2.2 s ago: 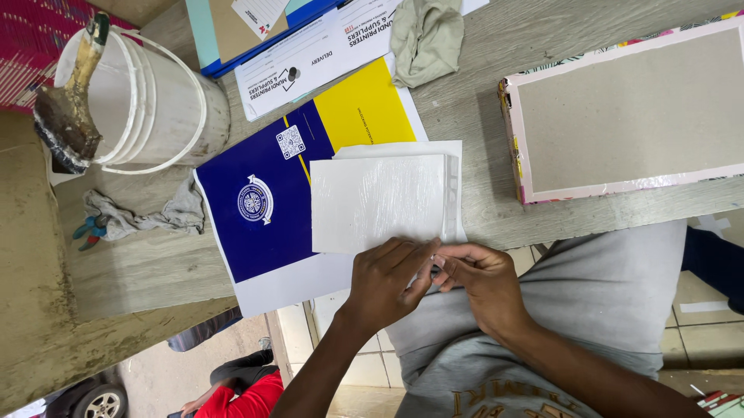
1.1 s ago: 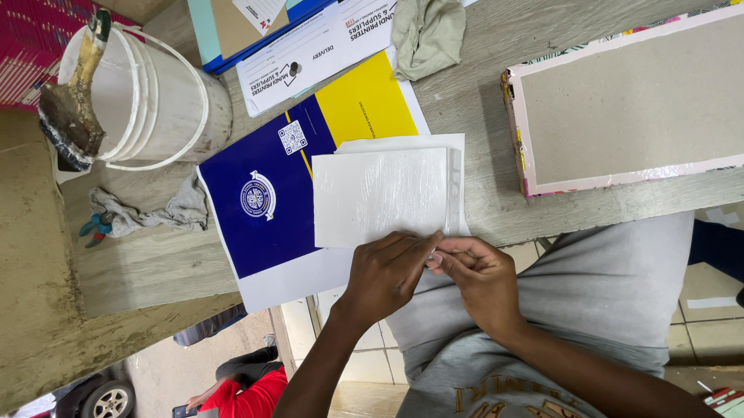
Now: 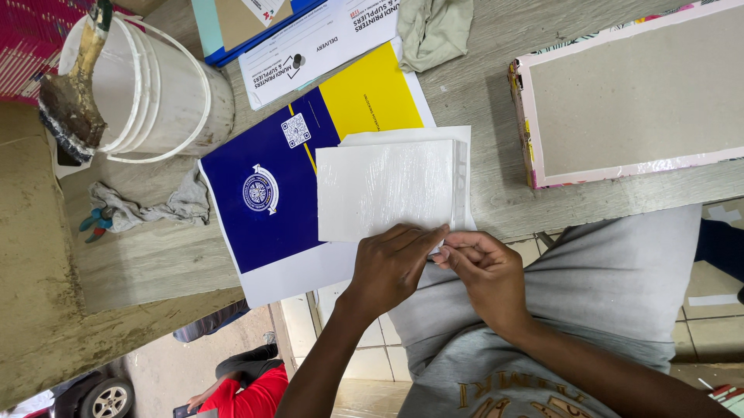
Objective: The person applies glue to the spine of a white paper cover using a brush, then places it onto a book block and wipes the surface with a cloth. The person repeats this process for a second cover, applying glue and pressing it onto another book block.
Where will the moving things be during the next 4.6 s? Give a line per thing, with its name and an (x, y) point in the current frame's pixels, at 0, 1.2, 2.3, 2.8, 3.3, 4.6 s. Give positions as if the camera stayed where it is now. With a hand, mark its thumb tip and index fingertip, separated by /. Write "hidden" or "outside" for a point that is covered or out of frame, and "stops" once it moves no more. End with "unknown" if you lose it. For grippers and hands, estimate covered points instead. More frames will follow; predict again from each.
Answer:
left hand: (428, 251)/(450, 236) (436, 252)/(447, 245) (437, 250)/(446, 250) (437, 250)/(445, 249) (437, 249)/(444, 246) (424, 178)/(433, 150)
right hand: (443, 257)/(445, 247) (447, 258)/(447, 245) (444, 258)/(444, 245) (446, 258)/(445, 245) (445, 256)/(444, 245) (457, 189)/(460, 166)

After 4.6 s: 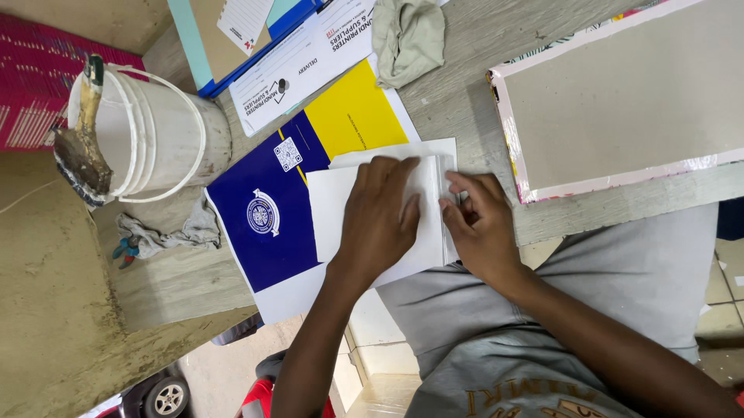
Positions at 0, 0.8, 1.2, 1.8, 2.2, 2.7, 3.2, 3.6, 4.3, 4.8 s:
left hand: (411, 201)/(418, 172) (422, 183)/(431, 159) (424, 184)/(430, 161) (427, 184)/(430, 164) (428, 184)/(429, 164) (427, 183)/(429, 168) (425, 183)/(431, 162) (427, 183)/(432, 166) (428, 172)/(428, 167) (418, 177)/(419, 175)
right hand: (449, 206)/(451, 181) (444, 169)/(436, 157) (443, 168)/(436, 157) (443, 165)/(435, 156) (441, 164)/(433, 157) (442, 161)/(434, 160) (443, 161)/(434, 162) (445, 164)/(435, 165) (443, 167)/(432, 168) (447, 164)/(435, 154)

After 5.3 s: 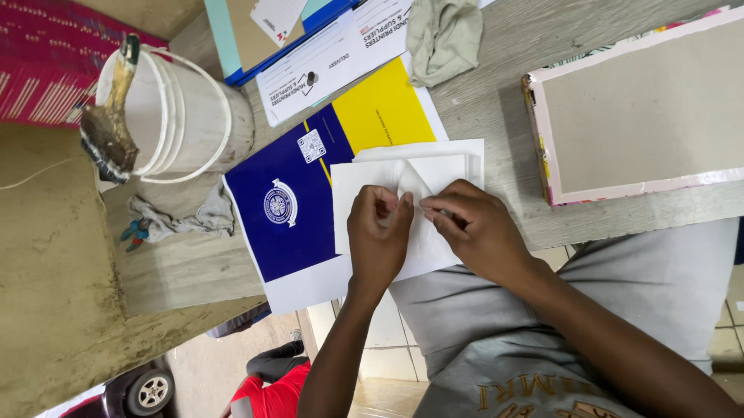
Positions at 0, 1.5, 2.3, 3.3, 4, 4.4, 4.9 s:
glued white paper sheet: (409, 221) (391, 217) (391, 218) (349, 194) (336, 125) (335, 135) (299, 123)
left hand: (406, 204)/(393, 213) (430, 289)/(429, 302) (464, 283)/(463, 297) (317, 227)/(312, 238) (286, 141)/(279, 149) (282, 130)/(281, 139) (247, 151)/(246, 158)
right hand: (437, 217)/(422, 205) (461, 277)/(462, 267) (460, 269)/(465, 278) (385, 186)/(388, 195) (388, 64)/(407, 76) (398, 72)/(422, 85) (355, 74)/(374, 87)

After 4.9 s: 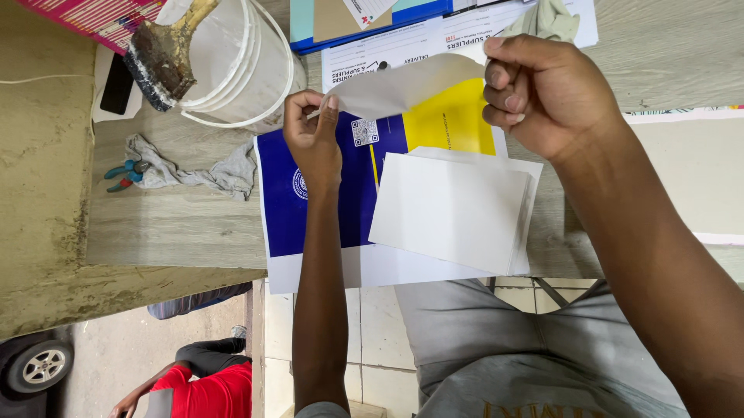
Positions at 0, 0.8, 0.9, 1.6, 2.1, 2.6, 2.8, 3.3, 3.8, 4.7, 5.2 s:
glued white paper sheet: (407, 88) (461, 177) (478, 175) (714, 194) (707, 187) (702, 181) (719, 180) (718, 211) (724, 223) (719, 248) (700, 258)
floral-edged grey cover board: (700, 174) (700, 174) (700, 174) (700, 174) (700, 174) (703, 174) (718, 172) (717, 203) (726, 215) (721, 239) (700, 248)
left hand: (333, 104)/(325, 111) (423, 141)/(399, 152) (439, 144)/(410, 155) (593, 153)/(586, 169) (596, 146)/(594, 156) (601, 136)/(608, 139) (607, 137)/(605, 148) (589, 174)/(584, 186) (600, 193)/(583, 171) (580, 209)/(568, 243) (544, 220)/(550, 229)
right hand: (491, 55)/(511, 70) (529, 178)/(547, 158) (538, 190)/(552, 172) outside outside outside outside outside outside outside outside

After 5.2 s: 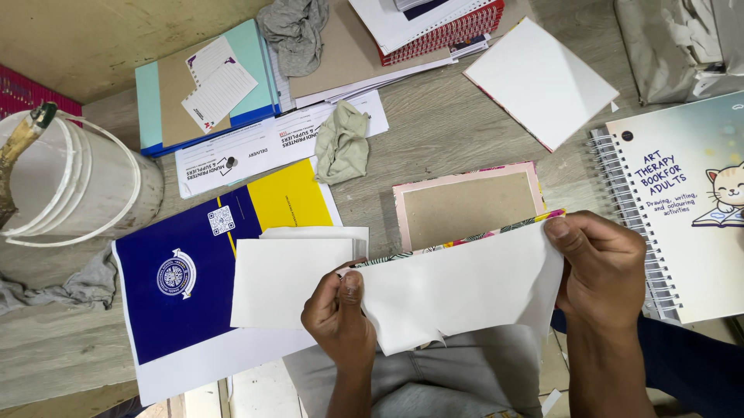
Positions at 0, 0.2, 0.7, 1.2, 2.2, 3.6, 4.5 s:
glued white paper sheet: (457, 290) (457, 291) (448, 286) (452, 282) (493, 216) (476, 215) (476, 215)
floral-edged grey cover board: (457, 282) (457, 283) (449, 280) (454, 275) (494, 213) (475, 214) (475, 214)
pale green cloth: (342, 144) (342, 144) (342, 144) (342, 144) (342, 144) (342, 144) (342, 126)
left hand: (350, 282)/(363, 287) (351, 283)/(361, 300) (350, 269)/(353, 254) (354, 265)/(364, 254) (443, 221)/(438, 183) (471, 311)/(447, 263) (337, 167)/(336, 151)
right hand: (554, 226)/(550, 242) (554, 224)/(552, 247) (537, 235)/(537, 223) (539, 222)/(541, 248) (530, 207)/(573, 231) (436, 240)/(441, 197) (642, 237)/(614, 241)

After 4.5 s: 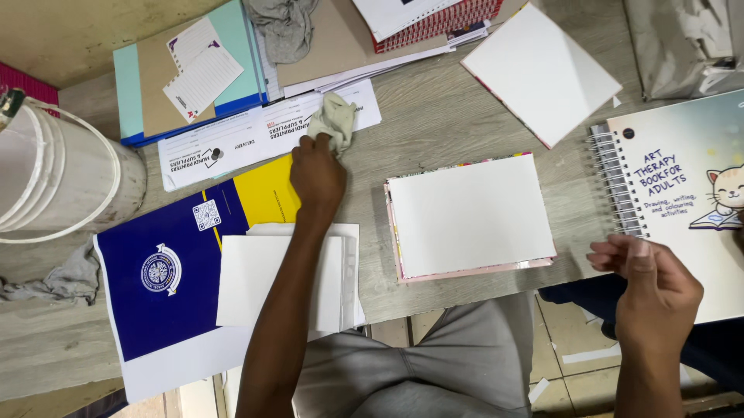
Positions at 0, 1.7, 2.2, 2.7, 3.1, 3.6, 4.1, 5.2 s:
pale green cloth: (332, 123) (472, 238) (394, 167) (445, 186) (555, 201) (454, 192) (489, 245) (436, 263)
left hand: (328, 165)/(327, 148) (462, 238)/(484, 206) (504, 244)/(509, 215) (509, 257)/(519, 252) (510, 261)/(514, 216) (377, 181)/(417, 167) (371, 175)/(418, 164) (373, 176)/(419, 163)
right hand: (642, 246)/(613, 247) (415, 244)/(424, 239) (404, 160)/(426, 161) (452, 182)/(466, 181) (560, 199)/(578, 203) (460, 192)/(483, 199) (483, 259)/(503, 260) (446, 277)/(455, 282)

